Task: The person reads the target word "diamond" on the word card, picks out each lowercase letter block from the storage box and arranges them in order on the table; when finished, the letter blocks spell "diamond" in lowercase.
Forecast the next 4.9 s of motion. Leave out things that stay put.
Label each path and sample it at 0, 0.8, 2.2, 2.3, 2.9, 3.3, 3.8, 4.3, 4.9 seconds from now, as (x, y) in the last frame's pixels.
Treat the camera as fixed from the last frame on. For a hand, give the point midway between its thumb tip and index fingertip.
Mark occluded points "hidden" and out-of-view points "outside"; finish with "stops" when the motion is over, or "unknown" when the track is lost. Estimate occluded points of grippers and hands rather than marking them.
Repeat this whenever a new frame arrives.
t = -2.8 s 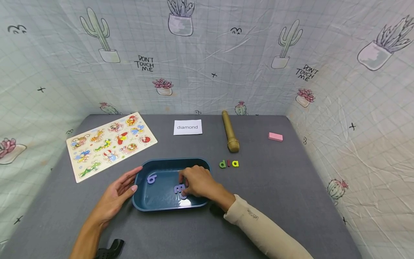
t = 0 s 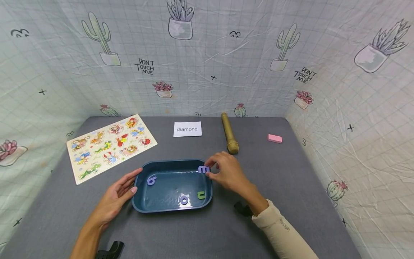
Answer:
purple letter m block: (204, 169) (225, 165) (245, 165) stops
right hand: (204, 171) (226, 167) (247, 167) (247, 166) (247, 166) (240, 163) (221, 170) (200, 184) (184, 199)

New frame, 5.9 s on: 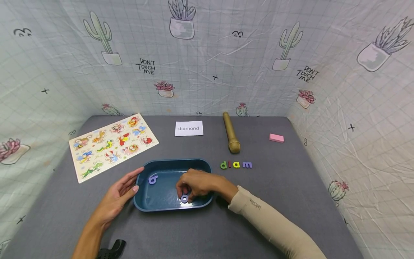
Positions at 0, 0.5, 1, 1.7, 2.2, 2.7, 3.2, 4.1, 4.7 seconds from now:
purple letter o block: (184, 199) (183, 190) (191, 180) (210, 168) (227, 166) (241, 163) (252, 163) (256, 164) (255, 165)
right hand: (184, 202) (181, 193) (189, 183) (209, 171) (226, 168) (240, 166) (252, 165) (256, 166) (252, 163)

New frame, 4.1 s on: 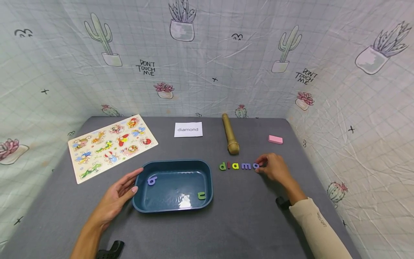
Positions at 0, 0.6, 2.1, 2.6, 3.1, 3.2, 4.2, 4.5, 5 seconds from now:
green letter n block: (202, 196) (202, 196) (202, 196) (198, 196) (195, 198) (195, 198) (192, 197) (187, 194) (187, 194)
right hand: (255, 167) (252, 164) (190, 188) (186, 191) (187, 193) (187, 193) (187, 196) stops

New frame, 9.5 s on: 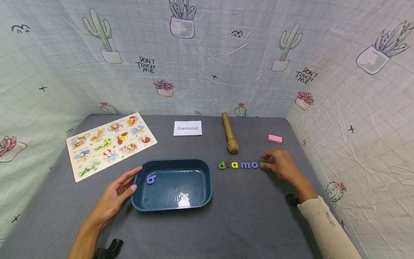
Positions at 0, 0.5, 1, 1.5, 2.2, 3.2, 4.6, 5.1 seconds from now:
purple letter d block: (151, 179) (151, 179) (151, 179) (151, 179) (151, 179) (150, 180) (157, 186) (163, 177)
right hand: (260, 163) (241, 157) (218, 160) (191, 167) (159, 179) (145, 184) (153, 187) (157, 179)

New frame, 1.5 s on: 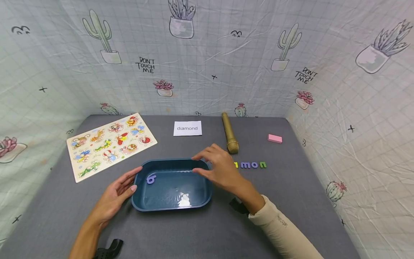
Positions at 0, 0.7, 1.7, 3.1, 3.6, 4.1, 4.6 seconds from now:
purple letter d block: (151, 179) (151, 179) (150, 180) (157, 186) (163, 177) (176, 167) (194, 154)
right hand: (191, 167) (159, 179) (145, 184) (153, 187) (157, 179) (171, 168) (189, 156)

